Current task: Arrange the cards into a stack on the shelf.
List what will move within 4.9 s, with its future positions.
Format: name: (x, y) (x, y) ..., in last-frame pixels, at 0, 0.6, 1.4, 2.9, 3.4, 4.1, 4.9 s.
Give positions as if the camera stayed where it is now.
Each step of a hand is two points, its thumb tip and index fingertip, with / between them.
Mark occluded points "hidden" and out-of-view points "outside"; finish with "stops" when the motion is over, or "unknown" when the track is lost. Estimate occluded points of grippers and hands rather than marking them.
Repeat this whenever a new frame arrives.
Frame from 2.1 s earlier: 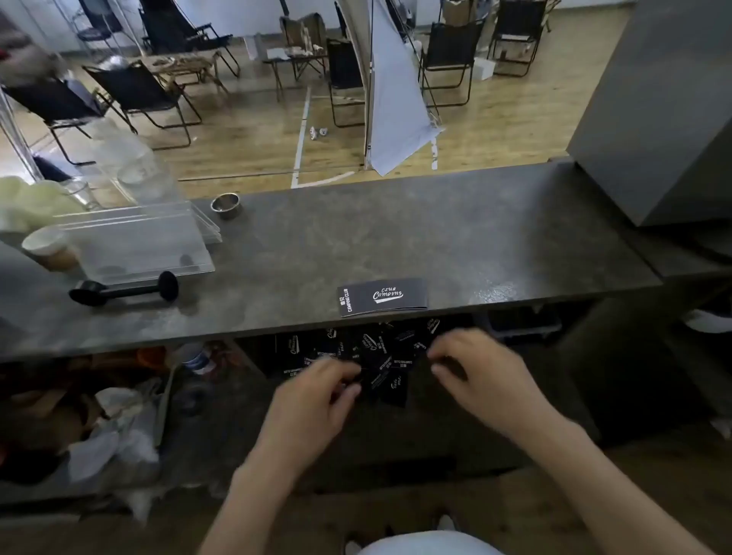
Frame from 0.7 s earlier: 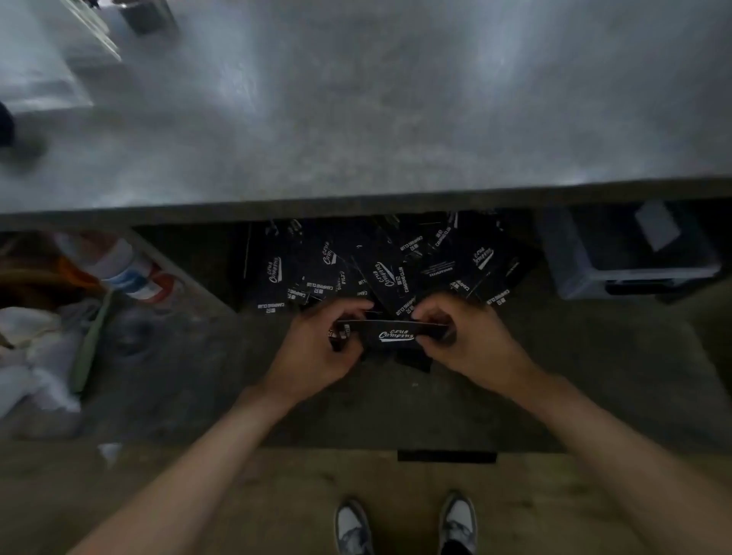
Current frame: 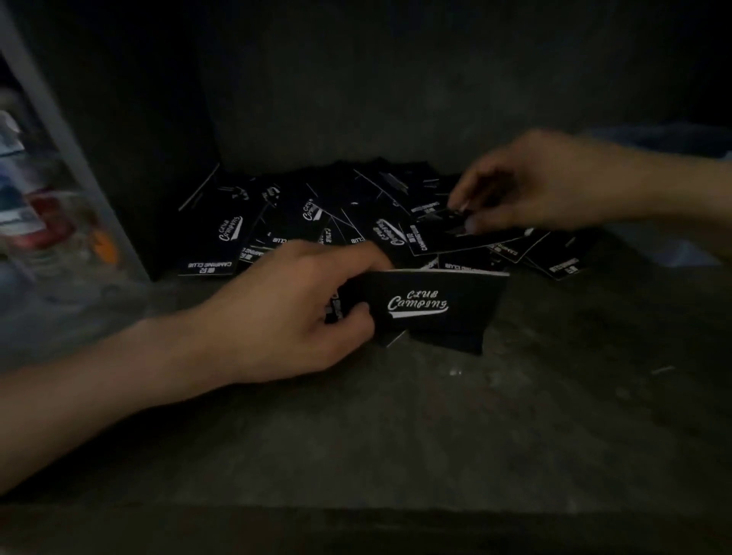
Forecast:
stack of black cards: (421, 302) (447, 295) (463, 325) (449, 285) (450, 291) (452, 291) (447, 283)
black card: hidden hidden hidden (524, 253) (502, 241) hidden hidden
left hand: (373, 304)/(394, 292) (406, 313)/(416, 297) (429, 332)/(456, 281) (420, 286)/(444, 252) (414, 295)/(430, 263) (420, 291)/(439, 281) (425, 292)/(430, 273)
right hand: (464, 230)/(447, 210) (489, 198)/(472, 188) (545, 175)/(509, 156) (542, 265)/(488, 225) (542, 230)/(531, 206) (527, 215)/(518, 220) (511, 250)/(471, 223)

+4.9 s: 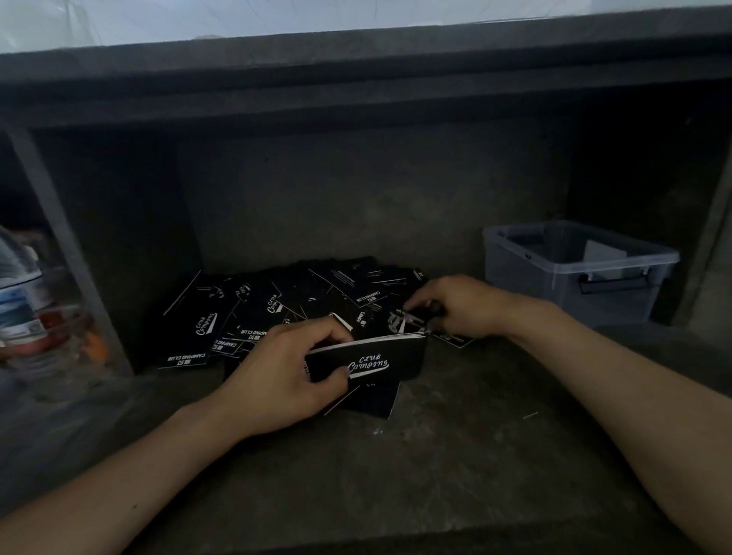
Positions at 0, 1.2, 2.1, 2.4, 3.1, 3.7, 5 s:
black card: hidden hidden hidden (449, 383) (449, 383) (447, 307) hidden
left hand: (351, 369)/(354, 355) (347, 369)/(346, 361) (345, 364)/(349, 342) (335, 363)/(345, 344) (340, 366)/(341, 318) (342, 368)/(342, 358) (341, 362)/(351, 331)
right hand: (433, 327)/(402, 307) (406, 335)/(383, 309) (398, 302)/(358, 294) (441, 323)/(399, 310) (382, 315)/(375, 322) (439, 276)/(440, 260) (461, 361)/(443, 336)

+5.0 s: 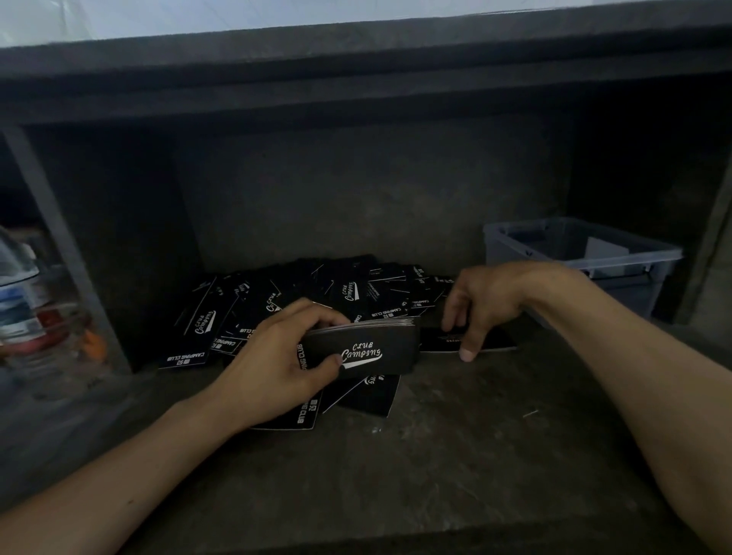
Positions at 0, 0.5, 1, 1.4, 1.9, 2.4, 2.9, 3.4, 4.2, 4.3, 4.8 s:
black card: (467, 339) (462, 284) hidden hidden hidden hidden hidden hidden hidden hidden hidden
black card: hidden hidden hidden hidden hidden (387, 320) (415, 291) (364, 311) hidden hidden hidden
left hand: (340, 361)/(349, 329) (344, 362)/(343, 332) (344, 359)/(337, 343) (343, 359)/(332, 346) (344, 364)/(337, 305) (329, 362)/(321, 349) (335, 363)/(330, 342) (332, 359)/(317, 304) (341, 360)/(350, 319) (340, 363)/(343, 332) (340, 364)/(339, 328)
right hand: (460, 359)/(442, 334) (471, 269)/(460, 267) (413, 300)/(364, 284) (402, 309)/(390, 302) (402, 316)/(399, 301) (379, 324)/(379, 318) (399, 284)/(389, 235) (410, 320)/(400, 304) (441, 319)/(398, 305) (447, 319)/(393, 304) (430, 293)/(425, 292)

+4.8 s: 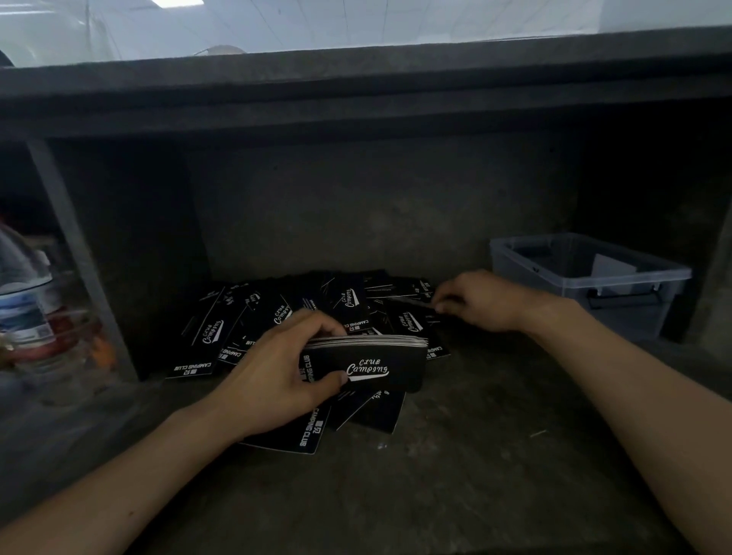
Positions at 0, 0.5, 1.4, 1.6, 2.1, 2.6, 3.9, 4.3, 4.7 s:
black card: hidden hidden (407, 305) (384, 329) hidden hidden hidden hidden hidden
black card: hidden hidden hidden hidden hidden hidden (432, 295) (409, 282) (370, 330)
left hand: (347, 377)/(346, 341) (349, 380)/(353, 330) (342, 382)/(342, 345) (345, 378)/(335, 326) (339, 374)/(351, 336) (347, 381)/(353, 341) (346, 380)/(347, 352) (347, 381)/(349, 340) (342, 383)/(338, 317)
right hand: (437, 307)/(432, 306) (397, 300)/(397, 306) (404, 300)/(420, 271) (406, 329)/(403, 320) (388, 313)/(351, 301) (432, 351)/(430, 327) (447, 295)/(449, 281) (433, 256)/(425, 263) (407, 332)/(389, 335)

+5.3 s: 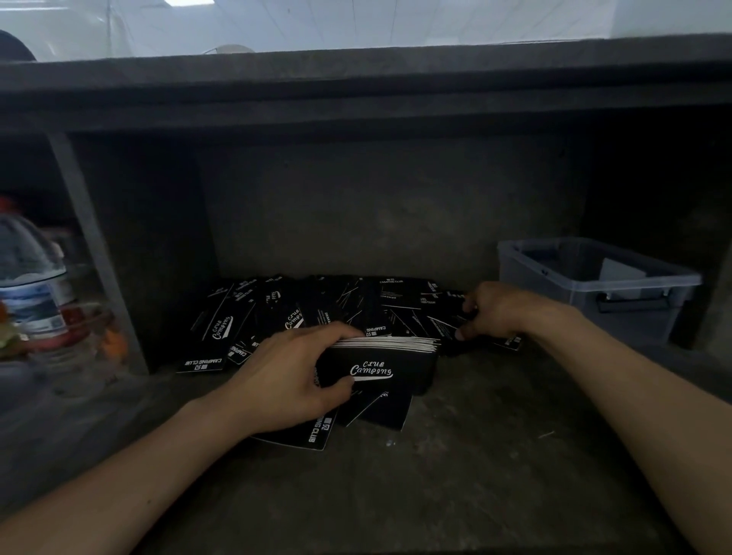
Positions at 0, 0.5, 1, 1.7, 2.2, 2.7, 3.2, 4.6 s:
black card: hidden (438, 277) (405, 330) hidden hidden hidden hidden hidden
left hand: (356, 381)/(367, 335) (355, 380)/(363, 344) (356, 381)/(357, 322) (357, 382)/(363, 334) (359, 380)/(368, 341) (361, 381)/(361, 303) (361, 371)/(366, 341) (369, 365)/(366, 346)
right hand: (455, 335)/(462, 306) (456, 280)/(427, 273) (397, 333)/(394, 300) (469, 280)/(456, 270) (426, 339)/(423, 320) (416, 339)/(393, 338) (398, 303)/(390, 278) (431, 317)/(430, 313)

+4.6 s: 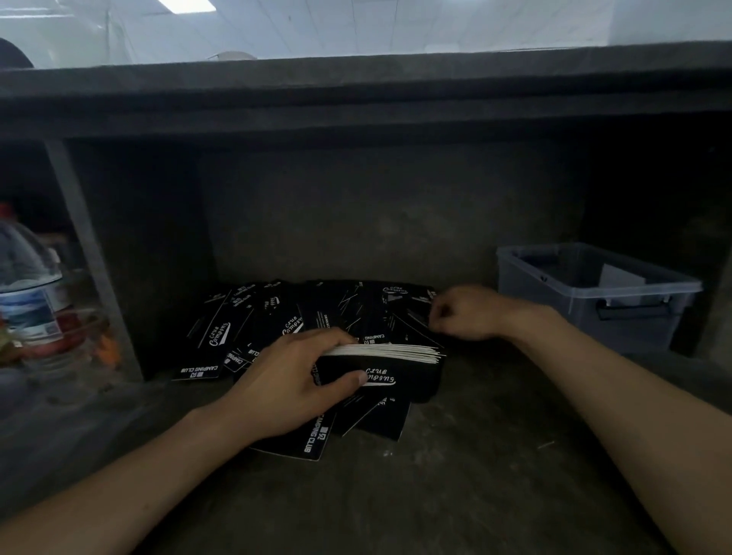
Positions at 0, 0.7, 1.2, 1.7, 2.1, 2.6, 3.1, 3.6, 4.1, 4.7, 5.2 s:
stack of black cards: (377, 372) (378, 371) (378, 373) (378, 373) (377, 374) (377, 371) (376, 371) (366, 366) (306, 343) (352, 373) (358, 377)
left hand: (366, 373)/(363, 354) (365, 380)/(356, 309) (368, 380)/(367, 346) (367, 383)/(355, 305) (367, 382)/(356, 353) (368, 383)/(353, 357) (368, 383)/(353, 357) (352, 381)/(342, 315) (288, 348)/(294, 337) (334, 380)/(339, 363) (334, 383)/(345, 364)
right hand: (429, 323)/(429, 320) (432, 304)/(421, 297) (430, 341)/(455, 329) (413, 336)/(394, 339) (432, 325)/(387, 309) (400, 323)/(444, 334) (428, 345)/(443, 333) (422, 330)/(409, 324) (297, 330)/(280, 302) (395, 321)/(391, 289) (441, 288)/(437, 269)

